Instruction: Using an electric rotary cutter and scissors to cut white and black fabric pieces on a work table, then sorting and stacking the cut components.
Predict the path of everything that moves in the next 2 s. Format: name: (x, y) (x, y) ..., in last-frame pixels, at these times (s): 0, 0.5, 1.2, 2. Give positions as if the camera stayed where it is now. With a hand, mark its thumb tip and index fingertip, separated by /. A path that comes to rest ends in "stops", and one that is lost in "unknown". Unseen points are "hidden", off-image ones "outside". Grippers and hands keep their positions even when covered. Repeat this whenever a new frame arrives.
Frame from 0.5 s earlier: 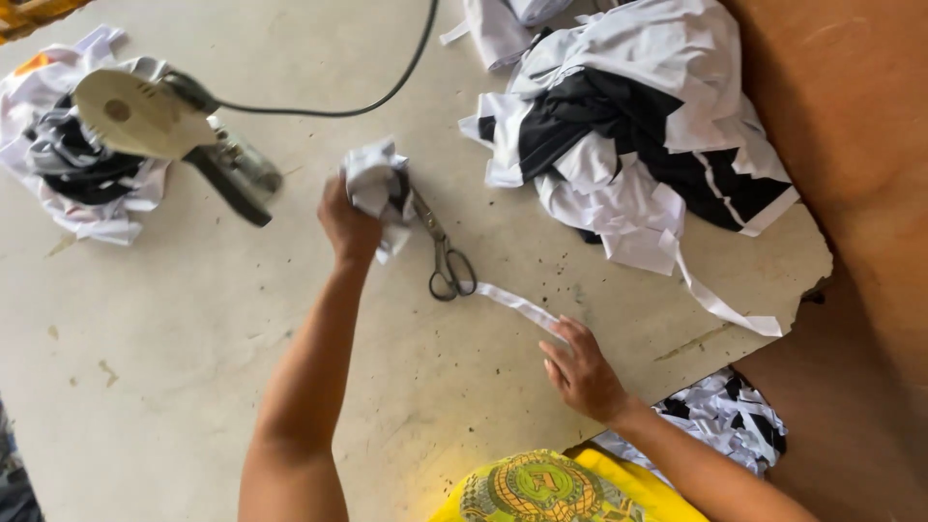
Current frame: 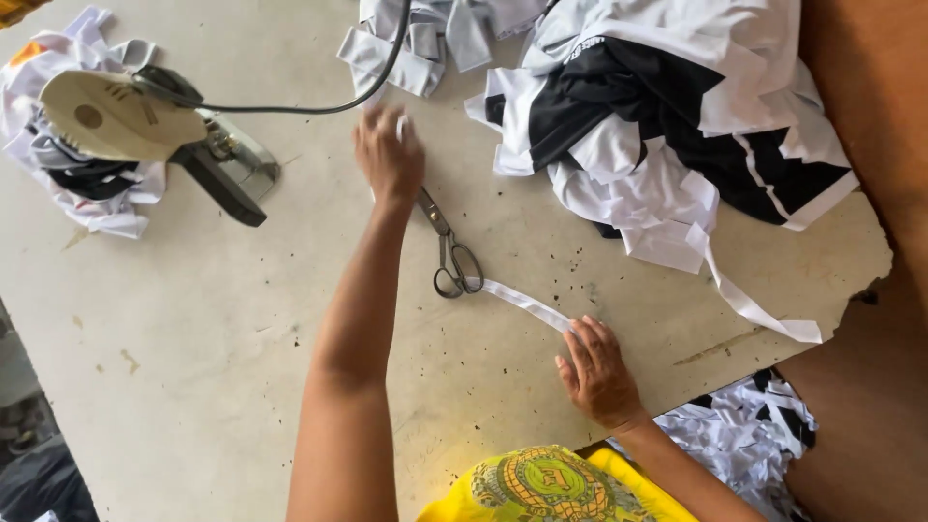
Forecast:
small bunch of white fabric pieces: (402, 138) (373, 109) (371, 81) (371, 81)
metal scissors: (444, 236) (444, 236) (373, 187) (347, 191)
narrow white fabric strip: (526, 303) (521, 321) hidden hidden
large white fabric piece: (696, 36) (696, 36) (696, 36) (616, 123)
left hand: (403, 121)/(396, 107) (392, 131)/(358, 106) (386, 229)/(384, 196) (458, 373)/(444, 336)
right hand: (558, 359)/(565, 331) (571, 362)/(562, 344) (708, 262)/(709, 248) (603, 146)/(607, 127)

